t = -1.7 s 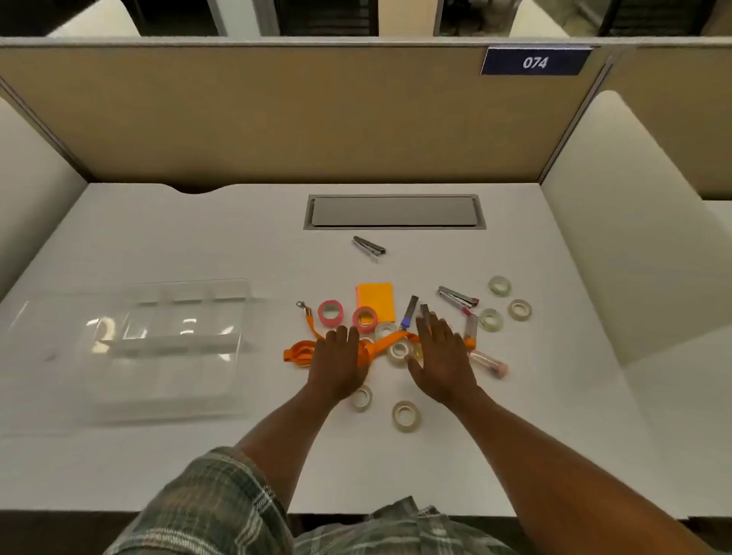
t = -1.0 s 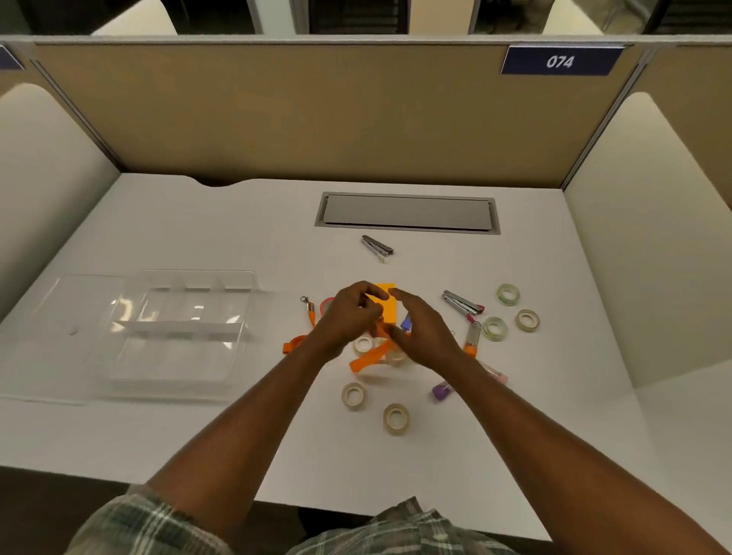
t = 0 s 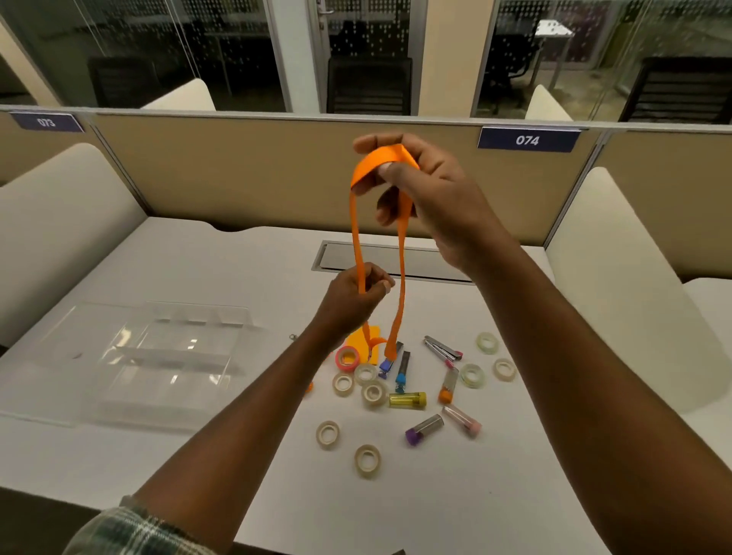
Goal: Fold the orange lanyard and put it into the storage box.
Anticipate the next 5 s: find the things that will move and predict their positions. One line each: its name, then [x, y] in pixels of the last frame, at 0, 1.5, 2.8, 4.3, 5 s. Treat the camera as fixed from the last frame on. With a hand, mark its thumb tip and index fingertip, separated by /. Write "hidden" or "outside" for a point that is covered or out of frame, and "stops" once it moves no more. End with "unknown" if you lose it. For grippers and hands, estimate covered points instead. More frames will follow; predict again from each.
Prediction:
orange lanyard: [383, 217] [361, 247] [389, 248] [344, 205] [268, 220]
left hand: [386, 284]/[390, 289] [381, 176]/[382, 163] [370, 153]/[365, 145] [275, 252]/[280, 252] [285, 255]/[293, 247]
right hand: [389, 160]/[367, 145] [380, 192]/[376, 176] [371, 255]/[376, 260] [350, 196]/[329, 205] [281, 179]/[251, 181]

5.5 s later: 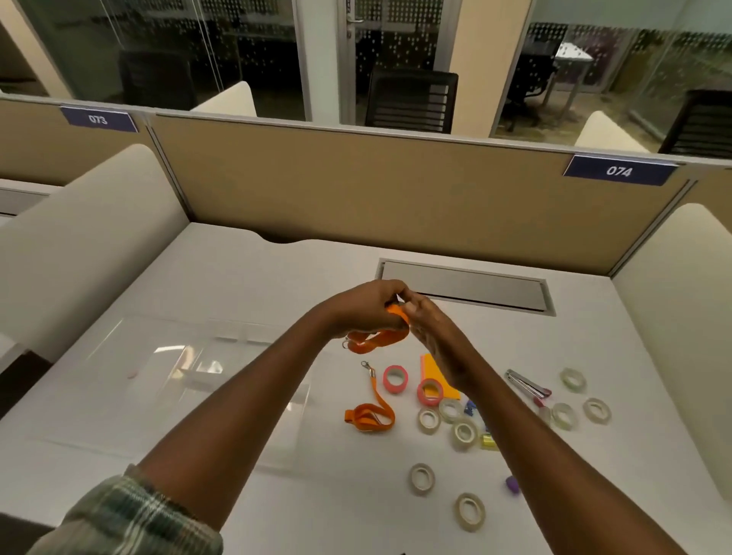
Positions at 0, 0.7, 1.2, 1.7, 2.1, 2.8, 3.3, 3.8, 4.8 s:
orange lanyard: [383, 332] [426, 391] [436, 384] [429, 257] [440, 236] [418, 303] [427, 293] [301, 369] [289, 391]
orange lanyard: [371, 414] [371, 414] [363, 406] [378, 295] [394, 283] [409, 297] [388, 311] [295, 391] [290, 397]
left hand: [405, 325]/[410, 305] [378, 378]/[373, 372] [354, 371]/[361, 370] [396, 240]/[398, 229] [414, 223]/[422, 200] [439, 221]/[461, 193] [348, 323]/[352, 313] [267, 355]/[282, 364] [300, 400]/[279, 374]
right hand: [402, 306]/[398, 293] [413, 394]/[403, 399] [424, 385]/[419, 394] [411, 260]/[408, 269] [407, 248]/[409, 250] [384, 305]/[377, 313] [400, 289]/[375, 281] [304, 332]/[285, 363] [293, 358]/[280, 385]

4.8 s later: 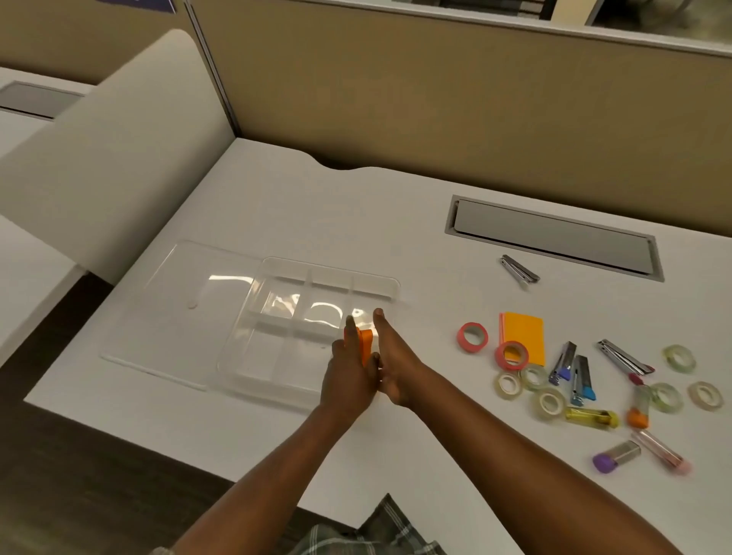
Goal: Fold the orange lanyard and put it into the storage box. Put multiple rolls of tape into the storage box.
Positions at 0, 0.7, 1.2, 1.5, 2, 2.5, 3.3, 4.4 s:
orange lanyard: [366, 344] [365, 381] [386, 379] stops
orange lanyard: [365, 349] [358, 392] [368, 392] stops
pink tape roll: [472, 336] [472, 336] [472, 336] [469, 341] [374, 338] [323, 374] [320, 384] [320, 384]
pink tape roll: [511, 356] [511, 356] [511, 356] [511, 346] [403, 320] [332, 349] stops
cream tape roll: [560, 485] [560, 485] [560, 485] [560, 485] hidden hidden hidden [545, 471]
left hand: [378, 355]/[352, 323] [438, 364]/[422, 347] [486, 379]/[469, 357] [488, 368]/[475, 352] [383, 346]/[374, 340] [314, 392]/[318, 390] [396, 369]/[389, 360] [524, 464]/[510, 431]
right hand: [375, 311]/[357, 337] [454, 341]/[453, 352] [499, 387]/[499, 369] [509, 364]/[502, 349] [398, 328]/[406, 314] [340, 356]/[334, 355] [400, 361]/[396, 351] [541, 488]/[533, 446]

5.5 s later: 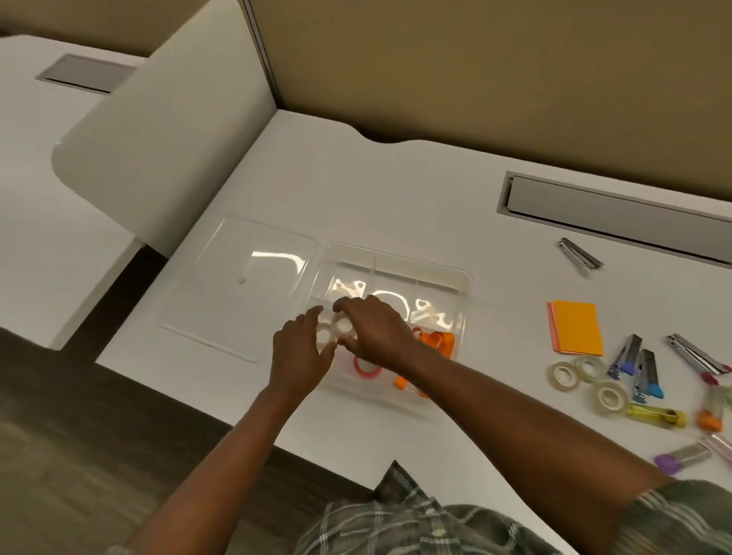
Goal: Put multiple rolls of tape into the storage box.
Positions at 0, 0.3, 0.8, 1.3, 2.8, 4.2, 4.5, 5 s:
small cream tape roll: [564, 375] [564, 375] [564, 375] [564, 375] [334, 342] stops
small cream tape roll: [610, 397] [610, 397] [610, 397] [601, 395] [353, 329] [339, 348] stops
clear greenish tape roll: [589, 368] [589, 368] [589, 368] [589, 368] [589, 368] [589, 368] [589, 368] [575, 386]
clear greenish tape roll: hidden hidden hidden hidden [592, 404] [592, 403] [603, 423] [630, 443]
left hand: [337, 344]/[321, 312] [338, 350]/[327, 311] [438, 338]/[435, 310] [574, 410]/[572, 373] [347, 351]/[330, 329] [547, 397]/[537, 363] [594, 421]/[587, 383] [579, 407]/[574, 379]
right hand: [338, 339]/[336, 309] [336, 340]/[334, 317] [447, 350]/[443, 333] [598, 413]/[605, 383] [347, 343]/[345, 308] [577, 414]/[580, 383] [593, 435]/[592, 405] [613, 442]/[621, 413]

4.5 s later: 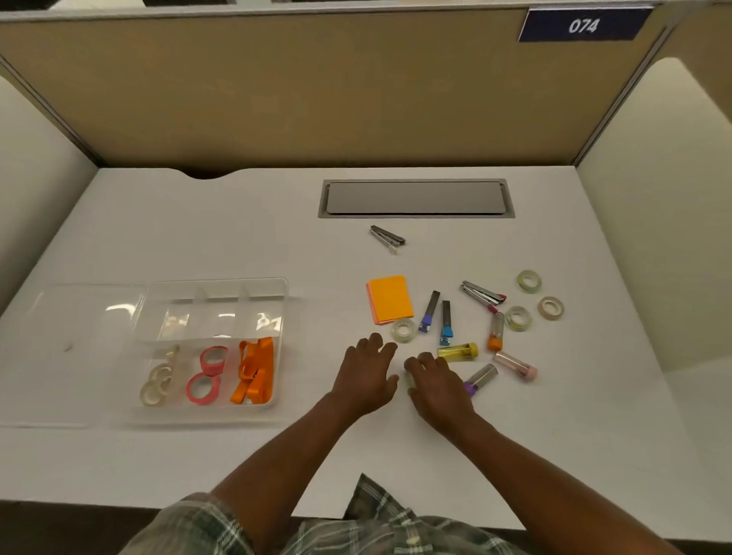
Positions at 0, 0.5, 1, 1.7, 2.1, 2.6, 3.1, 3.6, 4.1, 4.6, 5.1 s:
clear greenish tape roll: [404, 330] [398, 349] [344, 352] [152, 380] [156, 381] [144, 392] stops
clear greenish tape roll: [411, 373] [429, 383] [372, 353] [159, 358] [165, 356] [155, 357] stops
clear greenish tape roll: [518, 318] [518, 318] [518, 318] [518, 318] [518, 318] [518, 318] [518, 318] [518, 318] [521, 319] [522, 307] [471, 352]
cream tape roll: [551, 308] [551, 308] [551, 308] [551, 308] [551, 308] [551, 308] [551, 308] [551, 308] [551, 308] [551, 308] [538, 316]
left hand: [398, 374]/[392, 343] [398, 366]/[393, 344] [351, 361]/[339, 349] [155, 394]/[127, 375] [150, 391]/[121, 370] [236, 355]/[225, 334] [384, 350]/[374, 327] [475, 374]/[467, 349] [490, 372]/[481, 344] [511, 332]/[504, 310] [495, 351]/[470, 339]
right hand: [410, 386]/[407, 361] [416, 387]/[424, 360] [366, 340]/[369, 335] [137, 373]/[136, 346] [143, 374]/[140, 347] [244, 356]/[247, 334] [396, 357]/[402, 338] [510, 351]/[512, 339] [528, 328]/[529, 318] [524, 306]/[520, 308] [536, 324]/[535, 307]

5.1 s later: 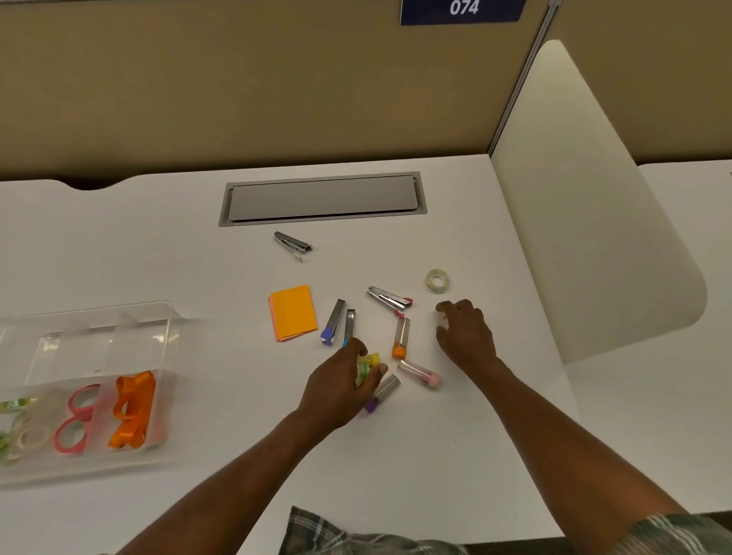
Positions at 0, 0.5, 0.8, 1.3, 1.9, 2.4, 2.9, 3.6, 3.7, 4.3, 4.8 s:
clear greenish tape roll: [364, 367] [275, 388] [183, 407] [8, 435] [15, 445] stops
cream tape roll: [444, 318] [332, 340] [236, 366] [59, 409] [18, 416] [18, 421] [19, 427] stops
clear greenish tape roll: [437, 280] [437, 280] [437, 280] [437, 280] [437, 280] [437, 280] [437, 280] [437, 280] [436, 280] [414, 323] [249, 398]
left hand: [382, 367]/[363, 354] [261, 366]/[289, 392] [157, 394]/[193, 398] [8, 437]/outside [20, 444]/outside [67, 411]/[52, 392] [265, 386]/[259, 361] [326, 404]/[322, 365] [324, 405]/[320, 366] [320, 422]/[315, 382] [254, 402]/[243, 371]
right hand: [439, 327]/[440, 309] [340, 326]/[318, 336] [216, 356]/[211, 362] [39, 412]/[33, 409] [4, 408]/[7, 398] [92, 394]/[88, 388] [279, 356]/[277, 352] [439, 318]/[442, 288] [443, 312]/[440, 285] [410, 333]/[417, 330] [246, 397]/[243, 407]

